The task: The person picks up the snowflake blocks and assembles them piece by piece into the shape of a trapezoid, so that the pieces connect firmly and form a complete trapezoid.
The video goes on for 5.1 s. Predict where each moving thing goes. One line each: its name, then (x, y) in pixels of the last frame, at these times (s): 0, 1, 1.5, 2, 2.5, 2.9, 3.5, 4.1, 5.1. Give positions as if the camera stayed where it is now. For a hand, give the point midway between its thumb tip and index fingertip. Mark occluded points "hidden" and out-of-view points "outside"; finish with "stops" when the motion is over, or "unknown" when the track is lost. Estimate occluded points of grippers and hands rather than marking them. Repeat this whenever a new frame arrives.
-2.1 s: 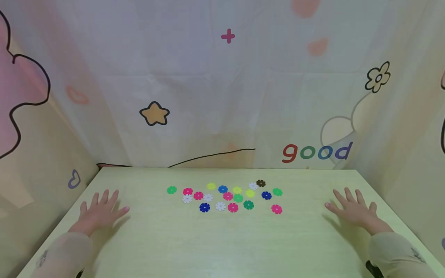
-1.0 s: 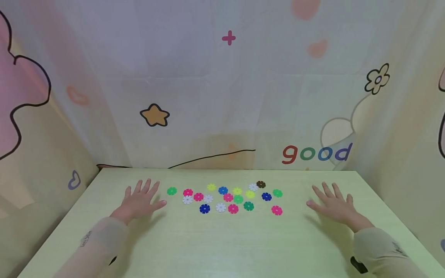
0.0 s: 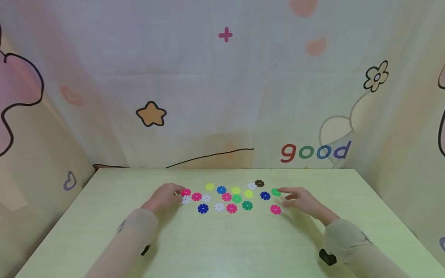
white snowflake block: (186, 199) (186, 199) (185, 202) (188, 203) (205, 205) (215, 208) (224, 216) (226, 223) hidden
pink snowflake block: (275, 209) (276, 209) (276, 209) (272, 202) (253, 204) (242, 210) (236, 216) (235, 223) (234, 234)
left hand: (190, 191) (192, 197) (190, 199) (195, 200) (210, 201) (220, 205) (227, 212) (230, 219) (238, 229)
right hand: (278, 192) (275, 205) (276, 204) (270, 195) (254, 198) (242, 203) (237, 206) (236, 214) (236, 220)

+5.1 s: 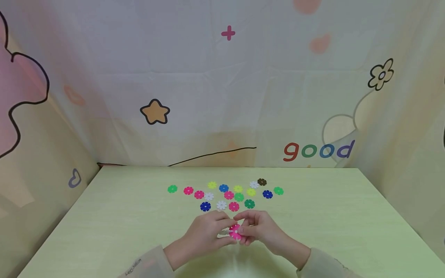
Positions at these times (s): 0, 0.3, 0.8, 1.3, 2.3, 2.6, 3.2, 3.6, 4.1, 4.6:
pink snowflake block: (236, 232) (228, 233) (220, 229) (221, 228) (220, 229) (218, 226) (219, 218) (222, 219) (223, 222) (225, 226)
dark green snowflake block: (250, 204) (250, 204) (250, 204) (248, 203) (249, 204) (251, 205) (240, 211) (234, 218) (234, 222) (234, 225)
left hand: (240, 227) (232, 229) (225, 225) (225, 224) (224, 224) (223, 222) (224, 215) (226, 216) (229, 219) (232, 223)
right hand: (238, 218) (241, 210) (248, 198) (250, 199) (251, 200) (252, 199) (242, 205) (236, 211) (236, 215) (237, 219)

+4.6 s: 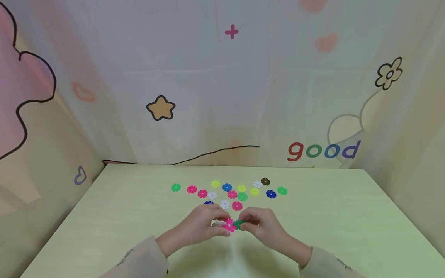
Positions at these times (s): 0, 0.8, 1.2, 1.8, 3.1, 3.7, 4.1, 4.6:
pink snowflake block: (229, 225) (220, 221) (220, 220) (221, 220) (222, 220) (222, 216) (224, 218) (226, 221)
dark green snowflake block: (238, 225) (230, 219) (230, 218) (231, 218) (232, 218) (232, 214) (235, 215) (237, 217)
light green snowflake block: (282, 191) (282, 191) (282, 191) (281, 190) (273, 195) (253, 211) (248, 217) (248, 219)
left hand: (235, 222) (233, 218) (232, 216) (232, 216) (234, 216) (234, 211) (236, 213) (238, 216)
right hand: (240, 219) (260, 197) (276, 186) (281, 185) (274, 190) (253, 203) (248, 209) (247, 211)

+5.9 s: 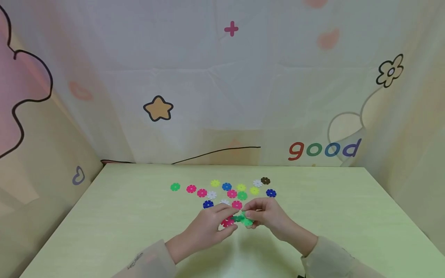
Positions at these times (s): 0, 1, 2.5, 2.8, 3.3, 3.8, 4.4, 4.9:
pink snowflake block: (227, 222) (215, 219) stops
dark green snowflake block: (238, 219) (225, 214) (224, 215) (224, 215) (224, 215) (223, 214) (225, 213) (226, 216)
light green snowflake block: (247, 219) (233, 215) (233, 216) (233, 216) (233, 216) (232, 215) (234, 214) (236, 217)
yellow snowflake block: (254, 191) (254, 191) (254, 194) (255, 196) (256, 197) (258, 193) (248, 211) (246, 215)
left hand: (243, 215) (234, 212) (233, 212) (233, 212) (234, 212) (232, 211) (235, 211) (236, 214)
right hand: (244, 208) (259, 182) (255, 192) (256, 194) (259, 193) (260, 189) (250, 205) (248, 209)

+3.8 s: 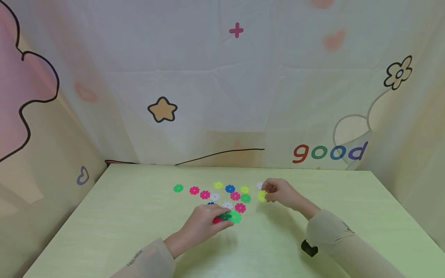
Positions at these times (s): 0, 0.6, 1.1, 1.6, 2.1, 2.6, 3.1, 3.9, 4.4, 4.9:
pink snowflake block: (218, 221) (219, 220) (220, 222) (219, 227) (220, 227) (221, 236) (215, 231) (213, 228) stops
dark green snowflake block: (226, 216) (228, 215) (229, 219) (229, 224) (229, 225) (228, 232) (220, 229) (218, 225) stops
light green snowflake block: (236, 218) (238, 217) (239, 220) (240, 225) (240, 225) (238, 233) (230, 227) (228, 224) stops
yellow snowflake block: (262, 196) (252, 214) (250, 218) (249, 224) (249, 224) (248, 232) (240, 225) (237, 221) stops
left hand: (236, 214) (238, 213) (239, 216) (241, 223) (242, 223) (242, 230) (235, 229) (232, 224) stops
right hand: (264, 191) (254, 208) (252, 212) (251, 218) (250, 217) (250, 224) (256, 206) (268, 179) (269, 180) (269, 187)

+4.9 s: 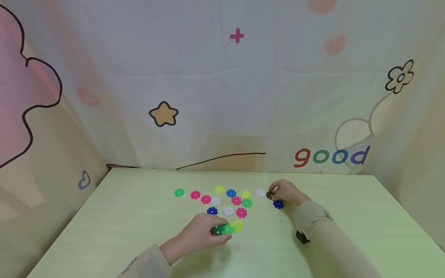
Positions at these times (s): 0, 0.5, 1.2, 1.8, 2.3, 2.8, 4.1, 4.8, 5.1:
pink snowflake block: (213, 232) (214, 232) (214, 231) (216, 231) (216, 232) (215, 242) stops
yellow snowflake block: (237, 226) (238, 226) (239, 225) (241, 224) (241, 224) (240, 220) (233, 210) stops
brown snowflake block: (270, 195) (272, 197) (269, 207) (256, 217) (254, 219) (251, 214) (245, 214) stops
left hand: (233, 229) (234, 229) (236, 226) (237, 223) (239, 225) (239, 221) (234, 205) stops
right hand: (270, 191) (273, 192) (269, 201) (256, 209) (254, 210) (252, 206) (250, 209) stops

